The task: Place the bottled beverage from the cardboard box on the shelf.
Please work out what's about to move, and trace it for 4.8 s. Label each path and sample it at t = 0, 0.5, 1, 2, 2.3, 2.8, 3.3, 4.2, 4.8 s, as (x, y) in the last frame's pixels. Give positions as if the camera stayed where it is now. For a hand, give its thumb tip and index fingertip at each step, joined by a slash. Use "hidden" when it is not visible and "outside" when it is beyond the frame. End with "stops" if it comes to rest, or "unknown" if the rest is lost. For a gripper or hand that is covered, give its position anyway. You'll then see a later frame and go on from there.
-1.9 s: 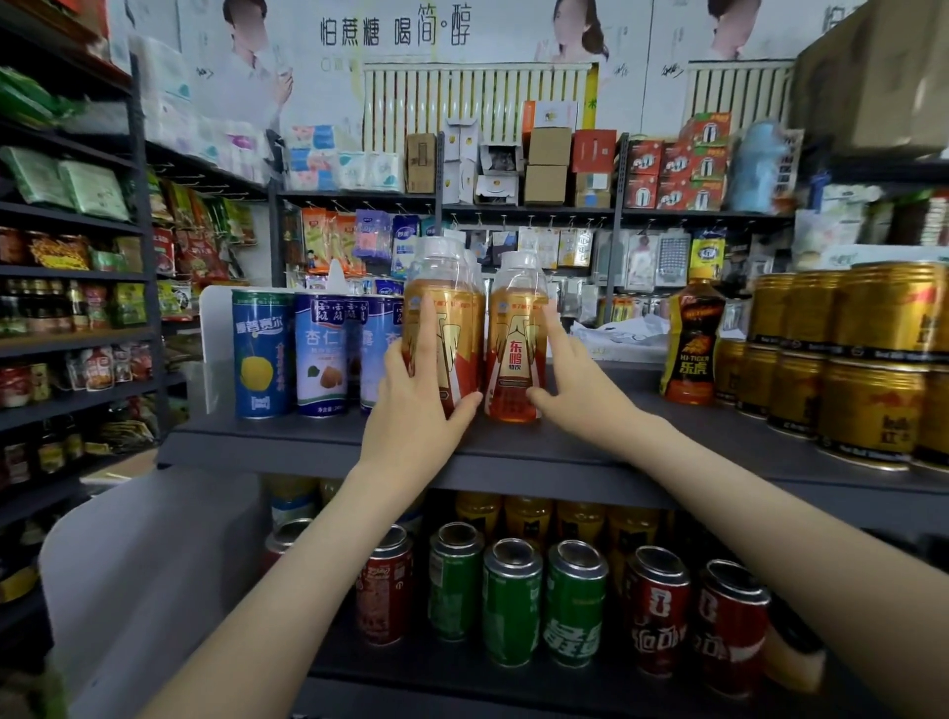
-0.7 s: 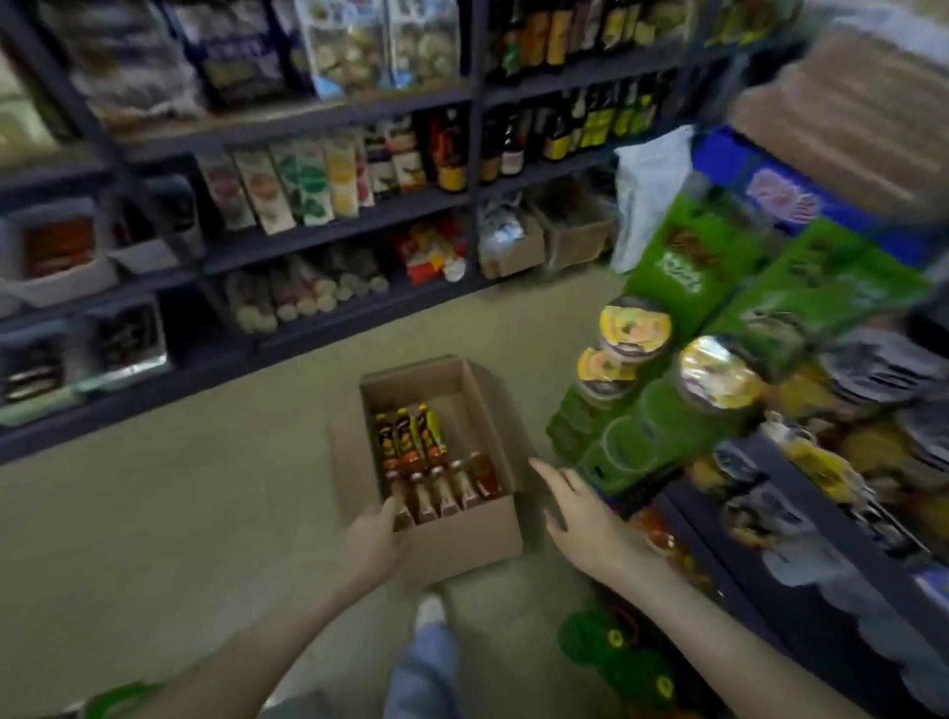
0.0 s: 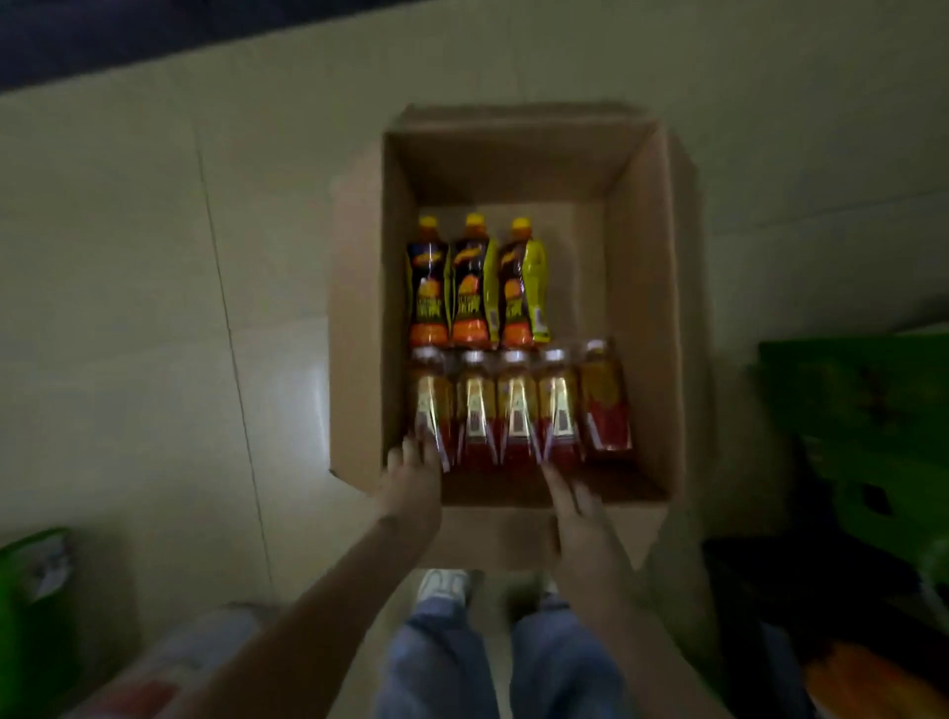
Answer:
gold and red drink bottle: (432, 408) (441, 401) (536, 403) hidden hidden hidden hidden hidden hidden
left hand: (434, 480)/(425, 419) (479, 449)/(434, 391) (578, 509)/(526, 361) unknown
right hand: (541, 528)/(552, 447) (532, 451)/(528, 403) (554, 425)/(584, 348) unknown

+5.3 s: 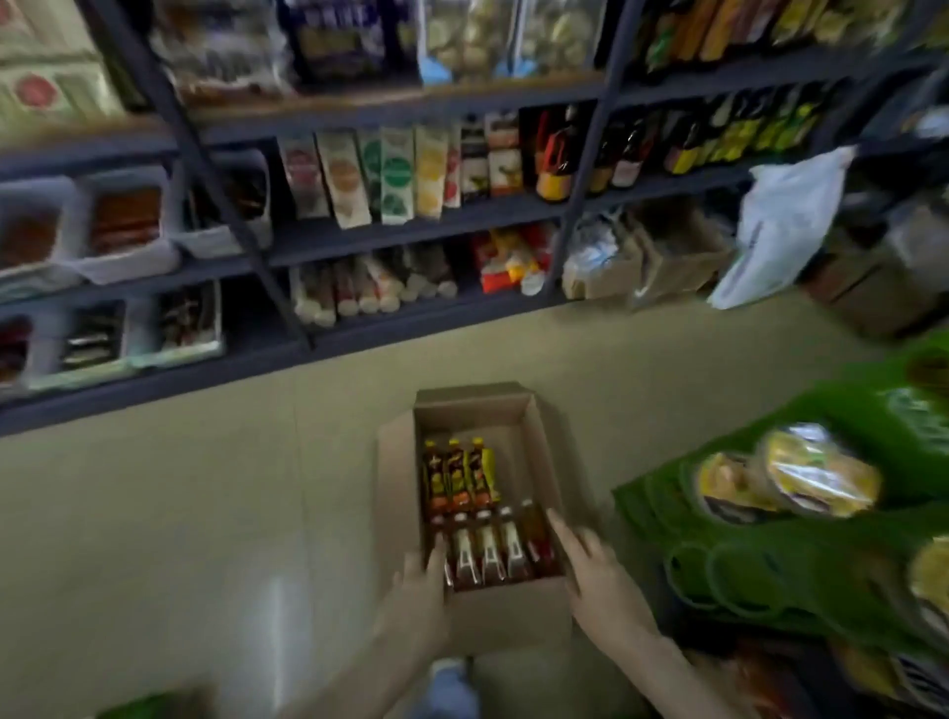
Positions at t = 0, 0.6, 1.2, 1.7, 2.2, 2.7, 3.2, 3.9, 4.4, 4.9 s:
gold and red drink bottle: (538, 537) (538, 537) (532, 528) (527, 522) (523, 522) (484, 534) (463, 537) (490, 482) (624, 492) hidden
gold and red drink bottle: (513, 546) (513, 546) (513, 546) (513, 546) (513, 546) (513, 546) (510, 541) (529, 488) (692, 518) hidden
left hand: (445, 596)/(440, 550) (455, 565)/(450, 539) (476, 568)/(474, 540) (477, 560)/(476, 535) (492, 548)/(491, 520) (495, 542)/(473, 529) (475, 551)/(451, 522) (497, 486)/(474, 458) (642, 538)/(599, 420) unknown
right hand: (570, 570)/(557, 499) (516, 570)/(523, 530) (530, 573)/(518, 526) (521, 554)/(518, 526) (503, 533)/(527, 510) (469, 557)/(490, 526) (496, 554)/(504, 517) (513, 483)/(542, 443) (659, 525)/(755, 448) unknown

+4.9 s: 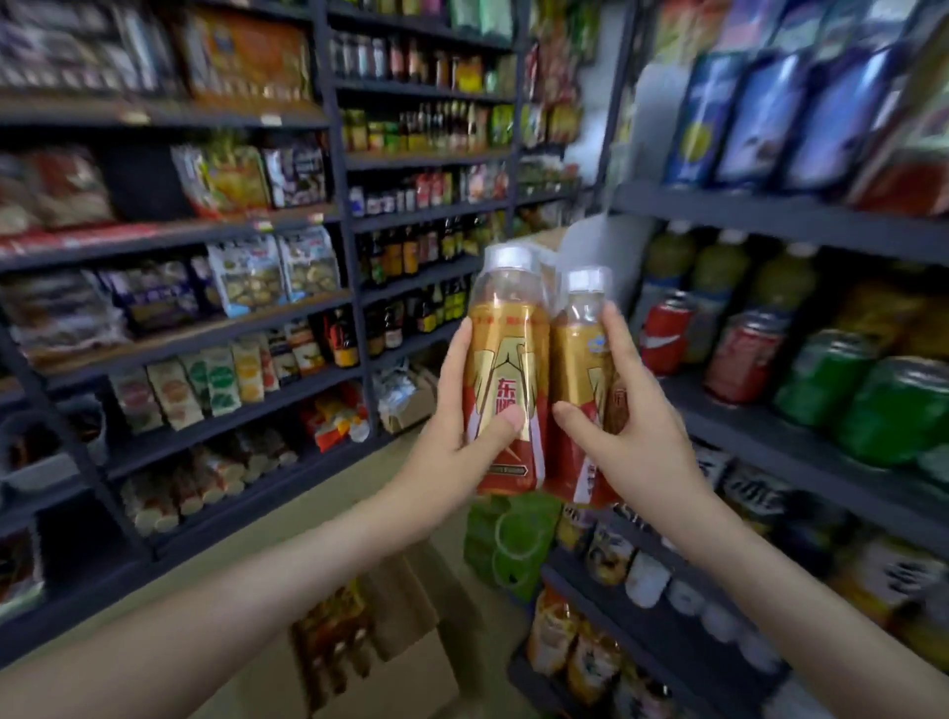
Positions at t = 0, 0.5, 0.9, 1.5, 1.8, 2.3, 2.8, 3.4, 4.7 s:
gold and red drink bottle: (506, 374) outside outside outside outside outside outside outside outside
gold and red drink bottle: (584, 388) outside outside outside outside outside outside outside outside
left hand: (521, 399)/(464, 313) outside outside outside outside outside outside outside outside
right hand: (556, 400)/(614, 294) outside outside outside outside outside outside outside outside

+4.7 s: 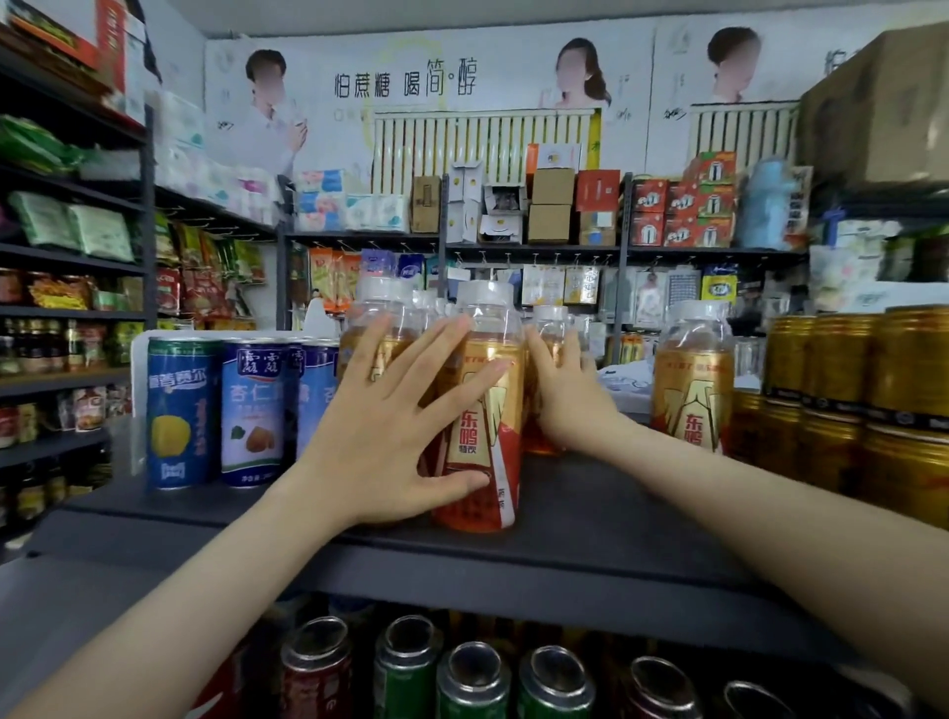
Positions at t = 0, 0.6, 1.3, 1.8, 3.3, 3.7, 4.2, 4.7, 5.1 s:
gold and red drink bottle: (692, 388) (685, 405) (552, 388) (547, 387) hidden hidden hidden hidden hidden
right hand: (552, 405)/(527, 320) (648, 439)/(727, 329) (522, 418)/(582, 320) (517, 428)/(579, 315) outside outside outside outside outside

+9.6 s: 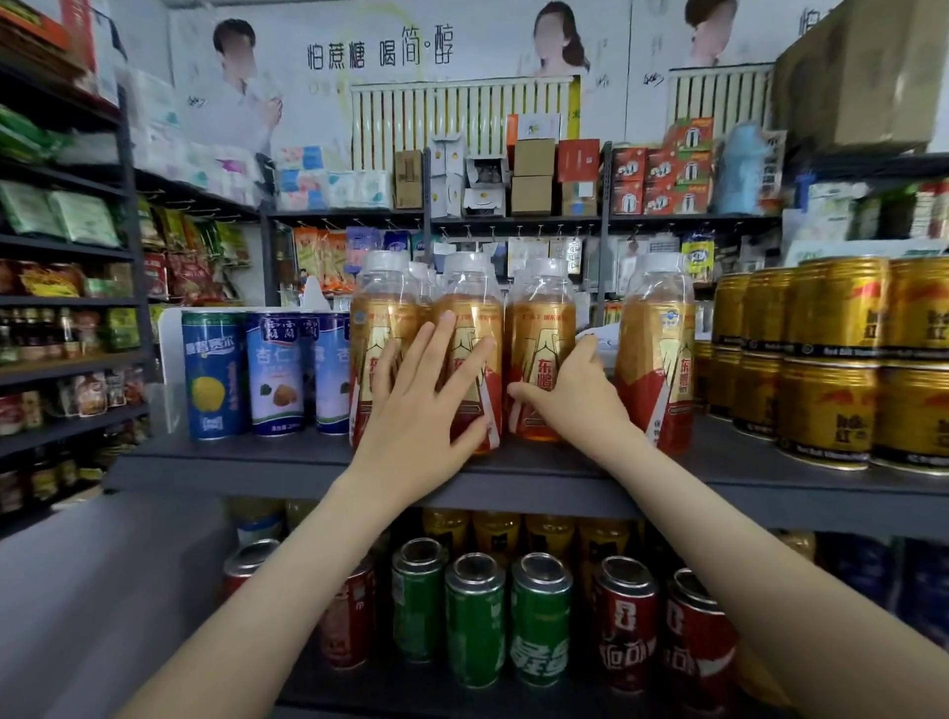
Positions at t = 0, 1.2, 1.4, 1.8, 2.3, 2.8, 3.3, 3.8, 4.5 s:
gold and red drink bottle: (657, 356) (545, 355) (540, 353) (550, 340) stops
left hand: (482, 411)/(480, 334) (480, 420)/(479, 337) (477, 415)/(478, 336) (396, 551)/(382, 473) outside unknown
right hand: (507, 383)/(577, 335) (492, 401)/(592, 301) (493, 399)/(588, 305) (414, 589)/(423, 493) outside outside outside outside outside

